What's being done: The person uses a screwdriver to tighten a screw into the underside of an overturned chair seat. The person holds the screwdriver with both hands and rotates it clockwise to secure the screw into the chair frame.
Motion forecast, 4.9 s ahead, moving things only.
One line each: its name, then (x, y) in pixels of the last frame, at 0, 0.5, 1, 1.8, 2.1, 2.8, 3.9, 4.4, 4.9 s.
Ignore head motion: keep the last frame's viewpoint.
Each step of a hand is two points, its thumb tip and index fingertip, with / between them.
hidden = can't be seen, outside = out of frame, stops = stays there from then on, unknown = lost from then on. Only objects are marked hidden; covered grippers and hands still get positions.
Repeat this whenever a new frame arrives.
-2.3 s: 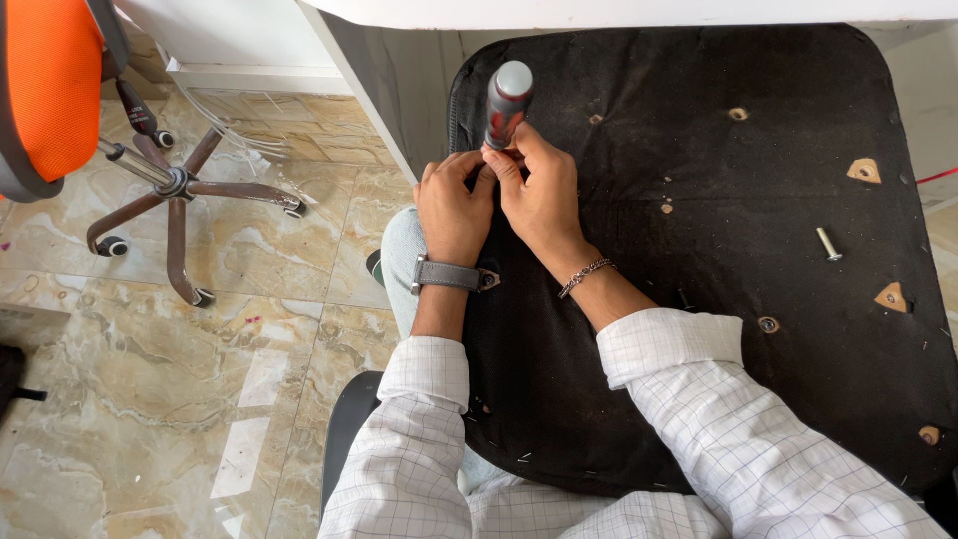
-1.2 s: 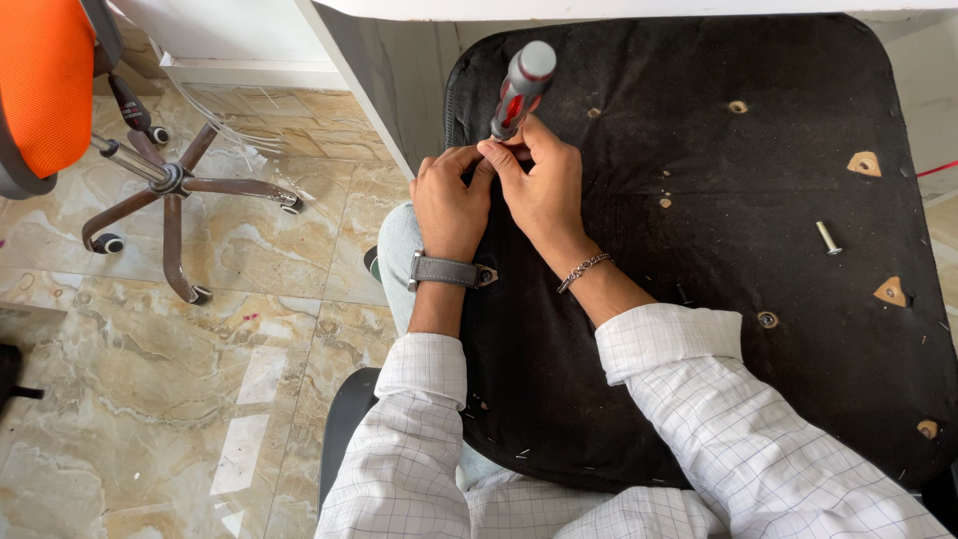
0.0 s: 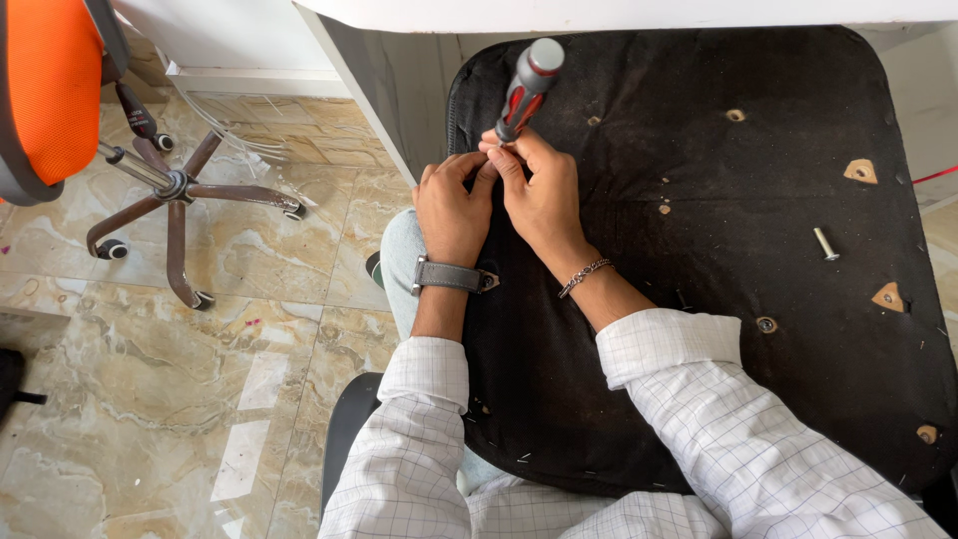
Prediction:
grey and red screwdriver: (525, 93) (534, 100) (527, 114) (526, 106) (513, 95) (513, 97) (512, 95) (529, 100) (530, 108)

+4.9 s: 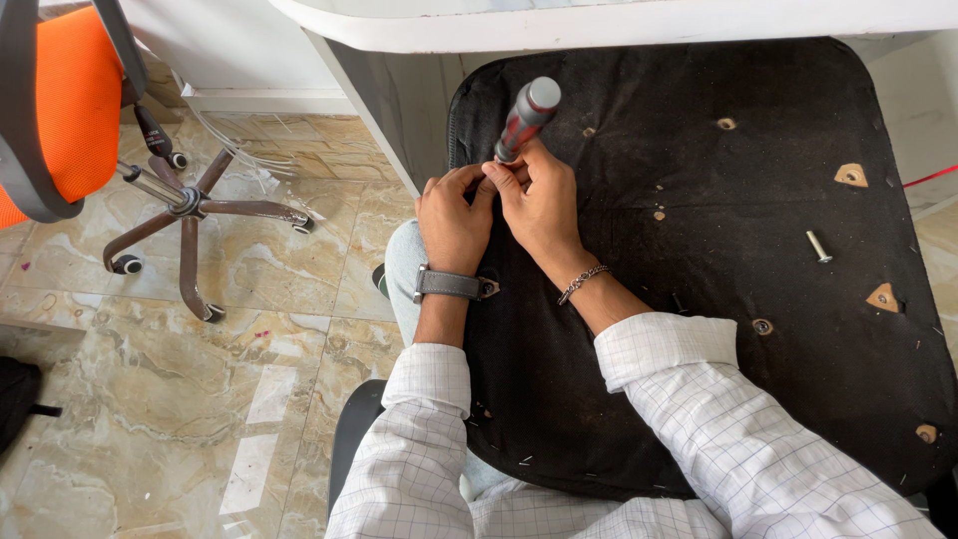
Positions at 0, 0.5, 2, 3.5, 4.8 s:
grey and red screwdriver: (525, 121) (514, 117) (500, 135) (573, 165) (566, 180)
left hand: (495, 175)/(486, 171) (493, 174)/(485, 173) (489, 178)/(485, 178) (521, 175)/(520, 161) (517, 174)/(520, 161)
right hand: (487, 164)/(498, 162) (487, 163)/(491, 159) (478, 168)/(480, 164) (523, 175)/(532, 159) (534, 191)/(561, 153)

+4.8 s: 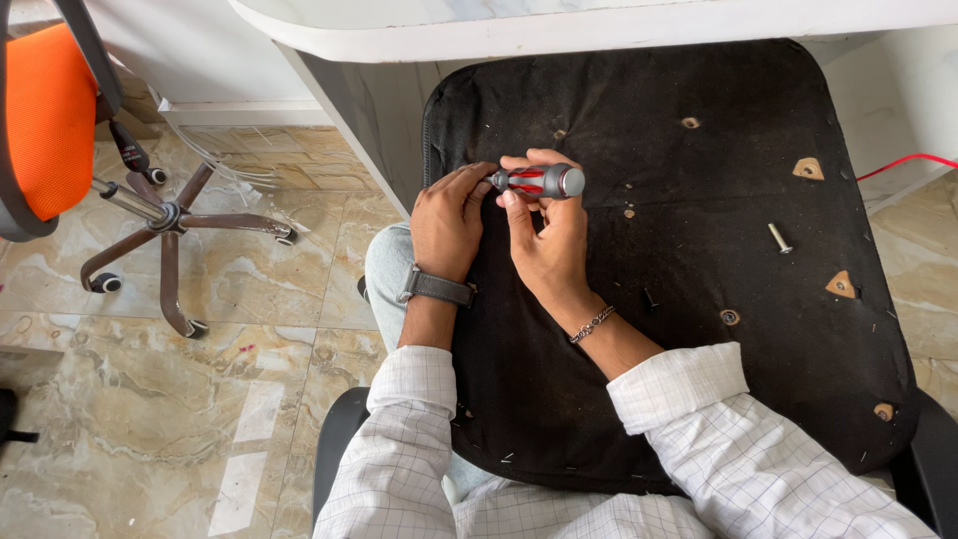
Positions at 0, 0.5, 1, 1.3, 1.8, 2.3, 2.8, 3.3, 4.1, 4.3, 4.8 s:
left hand: (488, 176)/(491, 164) (483, 181)/(481, 175) (483, 180)/(478, 180) (480, 178)/(479, 173) (487, 184)/(488, 166) (493, 183)/(485, 175) (496, 185)/(488, 165) (484, 181)/(484, 160) (495, 186)/(496, 163) (492, 180)/(496, 165) (498, 188)/(495, 179)
right hand: (505, 194)/(530, 155) (510, 188)/(543, 147) (509, 188)/(544, 142) (508, 189)/(541, 143) (493, 196)/(512, 168) (504, 191)/(522, 164) (504, 192)/(513, 170) (506, 194)/(520, 151) (497, 189)/(521, 163) (495, 202)/(520, 164) (512, 201)/(552, 144)

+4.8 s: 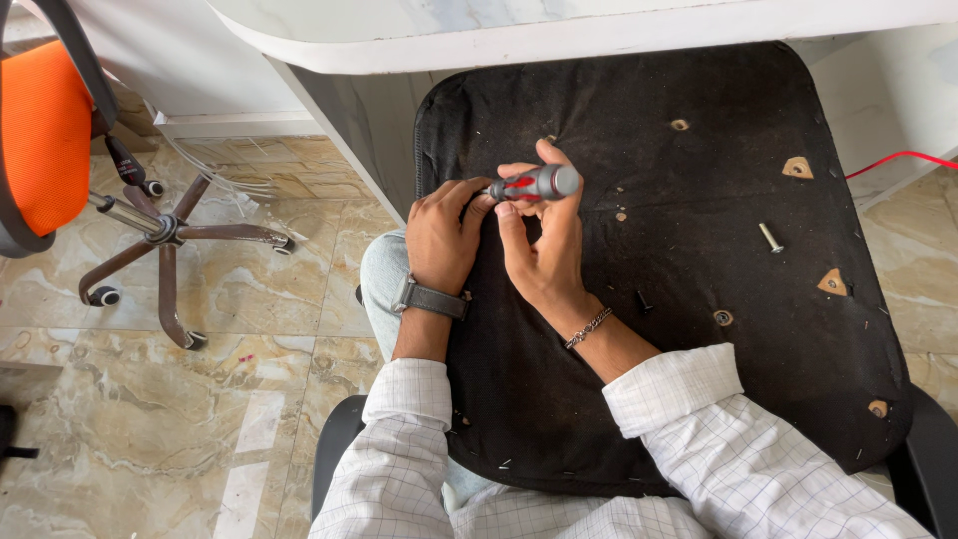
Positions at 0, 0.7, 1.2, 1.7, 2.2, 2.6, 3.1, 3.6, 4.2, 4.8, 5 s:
left hand: (490, 191)/(488, 183) (481, 183)/(477, 180) (487, 183)/(478, 172) stops
right hand: (505, 205)/(542, 148) (498, 196)/(520, 149) (501, 195)/(525, 168) (500, 191)/(528, 161) (493, 196)/(519, 172) (499, 202)/(525, 159) (498, 194)/(524, 158) (494, 192)/(512, 166) (500, 201)/(511, 166) (495, 197)/(523, 167) (504, 203)/(530, 160)

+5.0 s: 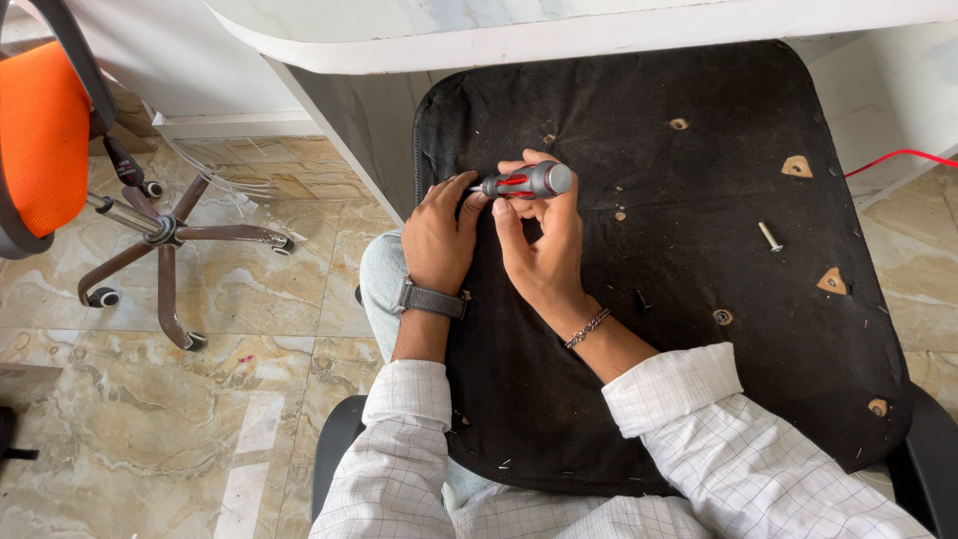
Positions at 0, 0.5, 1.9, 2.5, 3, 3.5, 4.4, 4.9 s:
right hand: (503, 203)/(529, 159) (500, 202)/(520, 165) (500, 193)/(526, 157) (504, 204)/(514, 172) (482, 203)/(503, 179) (497, 202)/(530, 151) (512, 198)/(539, 151) (508, 195)/(532, 154)

